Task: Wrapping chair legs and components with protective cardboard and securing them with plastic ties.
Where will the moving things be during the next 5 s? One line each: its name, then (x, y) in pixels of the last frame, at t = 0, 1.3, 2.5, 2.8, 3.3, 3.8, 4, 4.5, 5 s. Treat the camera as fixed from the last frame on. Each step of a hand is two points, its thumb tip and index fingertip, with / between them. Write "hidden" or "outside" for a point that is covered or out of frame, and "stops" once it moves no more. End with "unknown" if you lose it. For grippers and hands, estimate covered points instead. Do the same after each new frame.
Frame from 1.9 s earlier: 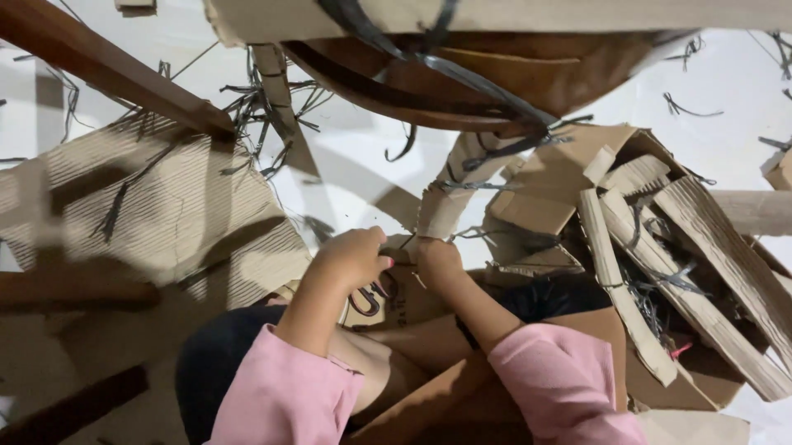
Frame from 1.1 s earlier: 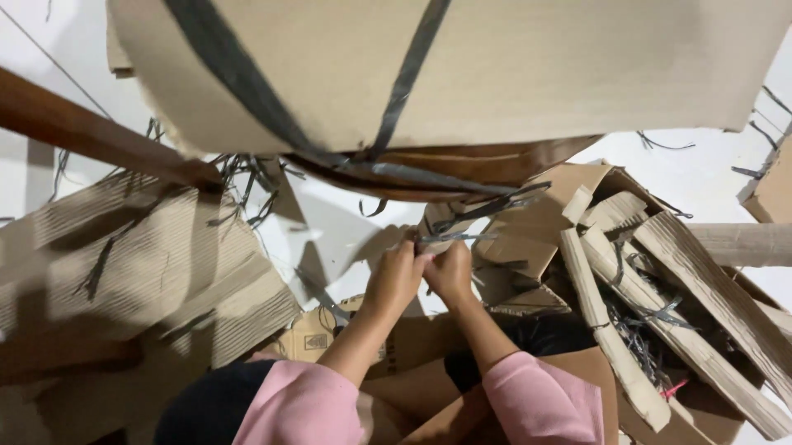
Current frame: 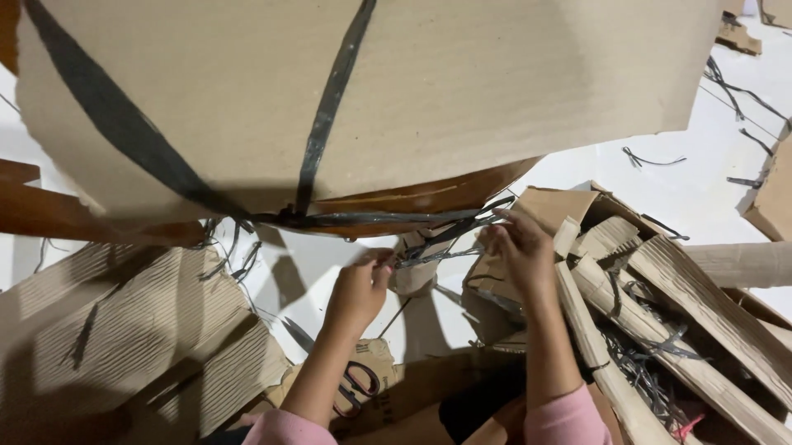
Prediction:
black plastic tie: (427, 257) (422, 252) (419, 269) (421, 275) (420, 274) (422, 276) (423, 273) (424, 265) (398, 277)
left hand: (388, 270)/(387, 256) (381, 274)/(381, 267) (420, 272)/(420, 271) (418, 276)/(418, 272) (423, 288)/(421, 280) (419, 283)/(422, 275) (417, 286)/(420, 277) (409, 277)/(412, 274) (379, 243)/(386, 253)
right hand: (498, 230)/(495, 209) (453, 261)/(450, 255) (453, 284)/(450, 266) (425, 283)/(421, 281) (422, 265)/(428, 271) (420, 267)/(425, 277) (420, 267)/(423, 278) (446, 261)/(446, 268) (396, 293)/(393, 300)

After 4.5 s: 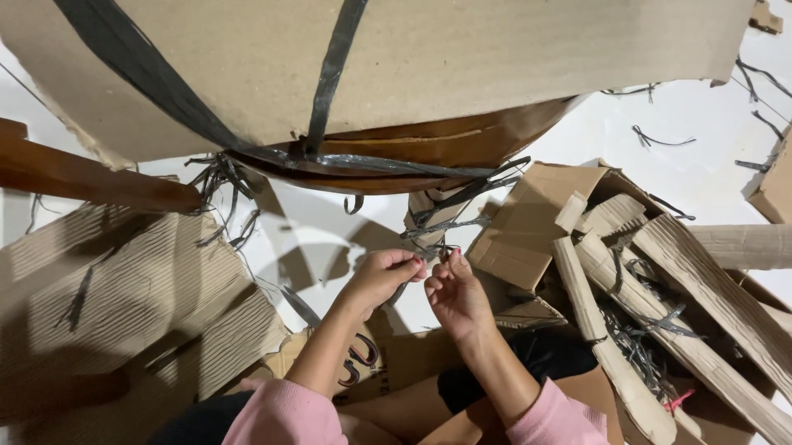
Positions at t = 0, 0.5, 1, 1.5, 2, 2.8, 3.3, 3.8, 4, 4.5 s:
black plastic tie: (433, 252) (407, 264) (417, 249) (419, 250) (420, 254) (411, 257) stops
left hand: (419, 264)/(421, 261) (388, 230)/(395, 239) (388, 227)/(387, 234) (411, 242)/(403, 245) (417, 254)/(410, 250) (415, 258)/(408, 251) (416, 255)/(412, 261) (416, 266)/(409, 268) (415, 268)/(408, 266) (404, 264)/(410, 254)
right hand: (456, 249)/(456, 256) (406, 280)/(403, 287) (444, 260)/(441, 267) (447, 263)/(444, 262) (437, 282)/(429, 285) (413, 259)/(410, 265) (416, 265)/(419, 258) (417, 261)/(417, 258) (418, 258)/(422, 254) (418, 260)/(433, 250)

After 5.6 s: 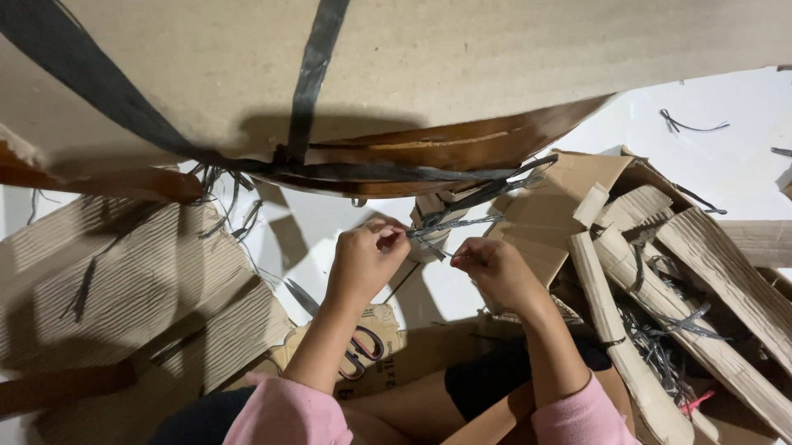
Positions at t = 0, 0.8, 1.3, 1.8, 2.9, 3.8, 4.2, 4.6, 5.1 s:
folded corrugated cardboard strip: (613, 340) (613, 340) (613, 340) (613, 340) (617, 294) (311, 287) (311, 287) (311, 287) (364, 321)
black plastic tie: hidden hidden hidden hidden (584, 347) (404, 293) (458, 242) (439, 262) (464, 277)
left hand: (408, 236)/(405, 234) (489, 377)/(493, 373) unknown
right hand: (458, 262)/(455, 267) (498, 305)/(500, 298) (579, 380)/(579, 374) (643, 374)/(660, 348) (586, 369)/(583, 362) (424, 263)/(406, 261) (479, 248)/(477, 229) (441, 256)/(441, 263) (468, 221)/(461, 219)

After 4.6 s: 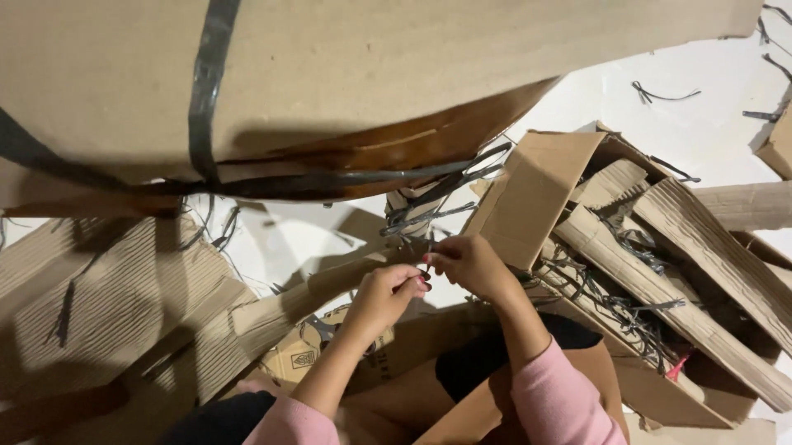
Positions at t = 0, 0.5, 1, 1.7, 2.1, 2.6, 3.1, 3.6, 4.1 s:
folded corrugated cardboard strip: (303, 299) (359, 323) (323, 295) stops
black plastic tie: (428, 262) (454, 274) (391, 209) (417, 243) (420, 256) (427, 252) (418, 251) (415, 250) (408, 252)
left hand: (416, 282)/(421, 275) (375, 309)/(370, 309) (379, 248)/(372, 233) (399, 270)/(397, 266) (393, 287)/(396, 283) (402, 265)/(424, 257) (404, 252)/(407, 274) (403, 260)/(404, 268) (414, 242)/(411, 242)
right hand: (429, 256)/(430, 263) (455, 219)/(448, 216) (449, 219)/(445, 216) (444, 231)/(438, 228) (442, 265)/(441, 259) (425, 277)/(420, 275) (434, 251)/(431, 240) (427, 252)/(426, 248) (410, 239)/(415, 245)

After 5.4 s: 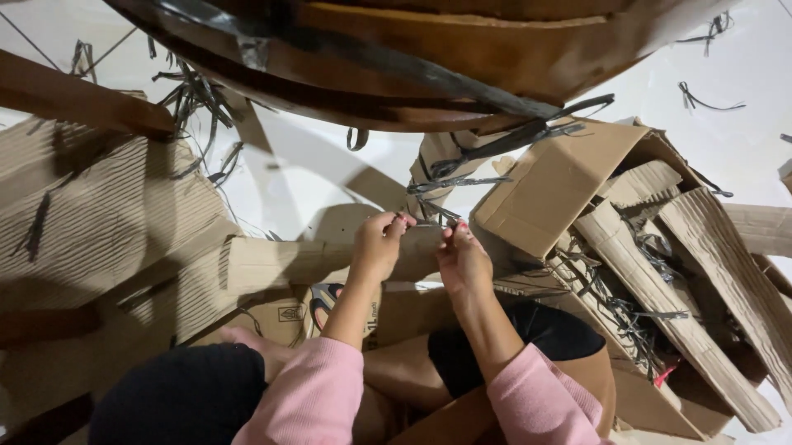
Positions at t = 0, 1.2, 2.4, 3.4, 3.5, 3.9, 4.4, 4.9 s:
black plastic tie: (427, 225) (428, 227) (442, 235) (433, 237) (438, 239) (433, 236) (431, 231) (433, 226)
left hand: (404, 220)/(413, 226) (418, 226)/(429, 233) (442, 227)/(437, 225) (437, 235)/(427, 226) (438, 236)/(426, 227) (438, 234)/(428, 226) (433, 231)/(429, 234) (437, 220)/(425, 237)
right hand: (464, 223)/(457, 221) (448, 222)/(445, 214) (460, 234)/(460, 232) (438, 231)/(439, 236) (441, 232)/(444, 243) (435, 227)/(436, 230) (441, 234)/(444, 234) (444, 224)/(445, 221)

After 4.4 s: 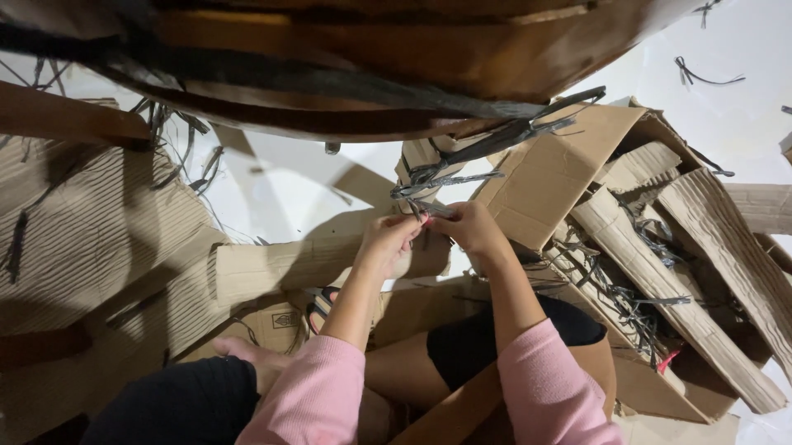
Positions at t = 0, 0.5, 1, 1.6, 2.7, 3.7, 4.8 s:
cardboard-wrapped wooden chair: (349, 19) (349, 19) (349, 19) (349, 19) (349, 19) (427, 82) (423, 57)
left hand: (424, 223)/(420, 226) (428, 211)/(416, 229) (430, 219)/(422, 219) (428, 222)/(421, 219) (411, 228)/(410, 227) (391, 226)/(346, 168) (324, 207)/(336, 154)
right hand: (433, 225)/(437, 225) (435, 215)/(436, 212) (432, 216)/(435, 219) (437, 221)/(437, 203) (441, 206)/(438, 198) (427, 227)/(430, 201) (388, 232)/(390, 246)

